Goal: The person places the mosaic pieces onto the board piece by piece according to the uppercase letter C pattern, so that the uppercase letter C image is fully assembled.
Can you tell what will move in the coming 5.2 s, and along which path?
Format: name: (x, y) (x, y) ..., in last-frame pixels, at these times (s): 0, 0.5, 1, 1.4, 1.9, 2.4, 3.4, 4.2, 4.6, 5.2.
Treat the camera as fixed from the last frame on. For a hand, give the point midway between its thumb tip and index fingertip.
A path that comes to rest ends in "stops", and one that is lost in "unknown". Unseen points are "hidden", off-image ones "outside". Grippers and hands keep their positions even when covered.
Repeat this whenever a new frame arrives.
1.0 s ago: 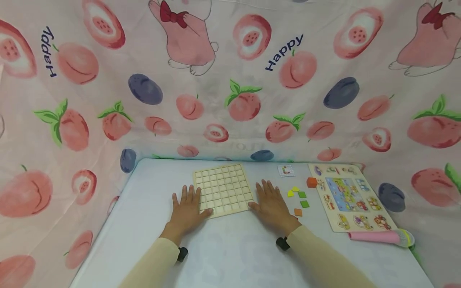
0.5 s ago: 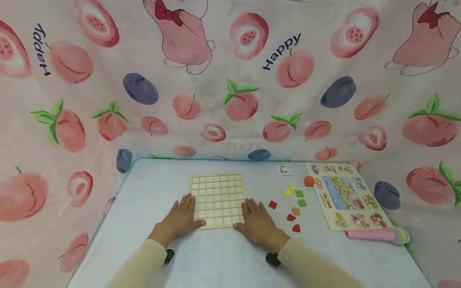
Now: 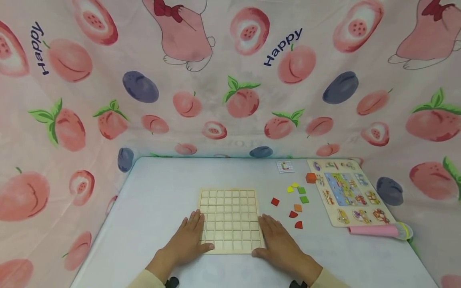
left hand: (210, 228) (201, 217) stops
right hand: (256, 235) (255, 238) (256, 237) (261, 231) (275, 207) (290, 191) (294, 191) (287, 194) stops

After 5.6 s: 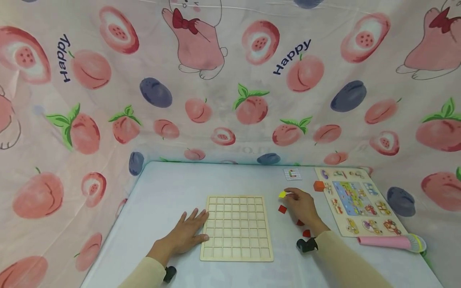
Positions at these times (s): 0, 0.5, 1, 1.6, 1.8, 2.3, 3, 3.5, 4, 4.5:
yellow mosaic piece: (282, 194) (257, 193) (238, 197) (230, 204) stops
right hand: (286, 194) (260, 192) (242, 196) (233, 202) (233, 202) (233, 205) (232, 206) (245, 192) (281, 193) (283, 208)

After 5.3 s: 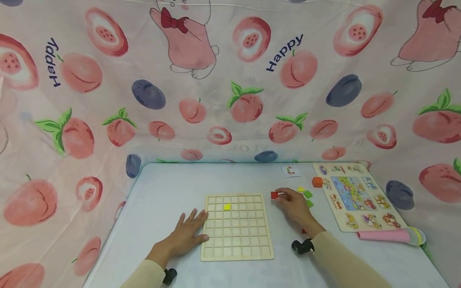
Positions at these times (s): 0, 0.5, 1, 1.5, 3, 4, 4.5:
red square mosaic piece: (274, 195) (249, 194) (239, 198) (236, 202) (235, 206) stops
right hand: (277, 195) (252, 195) (243, 197) (239, 201) (236, 206) (261, 194) (297, 193)

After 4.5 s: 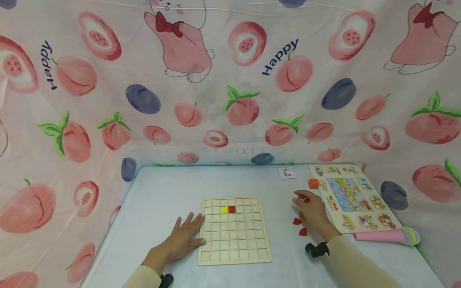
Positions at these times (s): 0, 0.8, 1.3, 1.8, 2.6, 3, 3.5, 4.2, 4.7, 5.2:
right hand: (294, 195) (305, 204) (305, 205) (305, 205) (306, 204) (304, 203) (297, 191) (292, 193) stops

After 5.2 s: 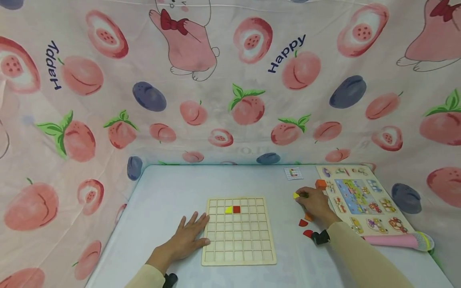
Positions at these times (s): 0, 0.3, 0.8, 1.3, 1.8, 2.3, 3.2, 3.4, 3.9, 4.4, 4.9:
yellow mosaic piece: (296, 195) (294, 197) (293, 193) (278, 192) (251, 200) (247, 206) (244, 210) stops
right hand: (297, 196) (294, 197) (293, 192) (278, 192) (252, 201) (247, 206) (245, 209) (245, 209) (246, 207) (262, 201) (304, 197)

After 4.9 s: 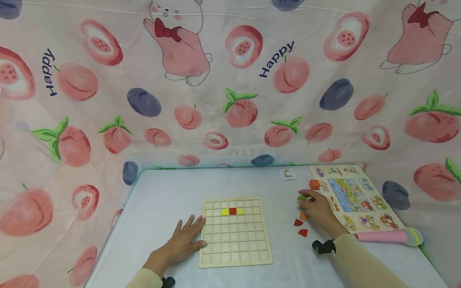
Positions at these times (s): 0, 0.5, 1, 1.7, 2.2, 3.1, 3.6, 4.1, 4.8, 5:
green square mosaic piece: (303, 206) (303, 206) (301, 206) (296, 200) (279, 200) (239, 208) (229, 214) (226, 218) stops
right hand: (299, 197) (304, 205) (303, 207) (299, 200) (282, 201) (242, 207) (231, 215) (228, 217) stops

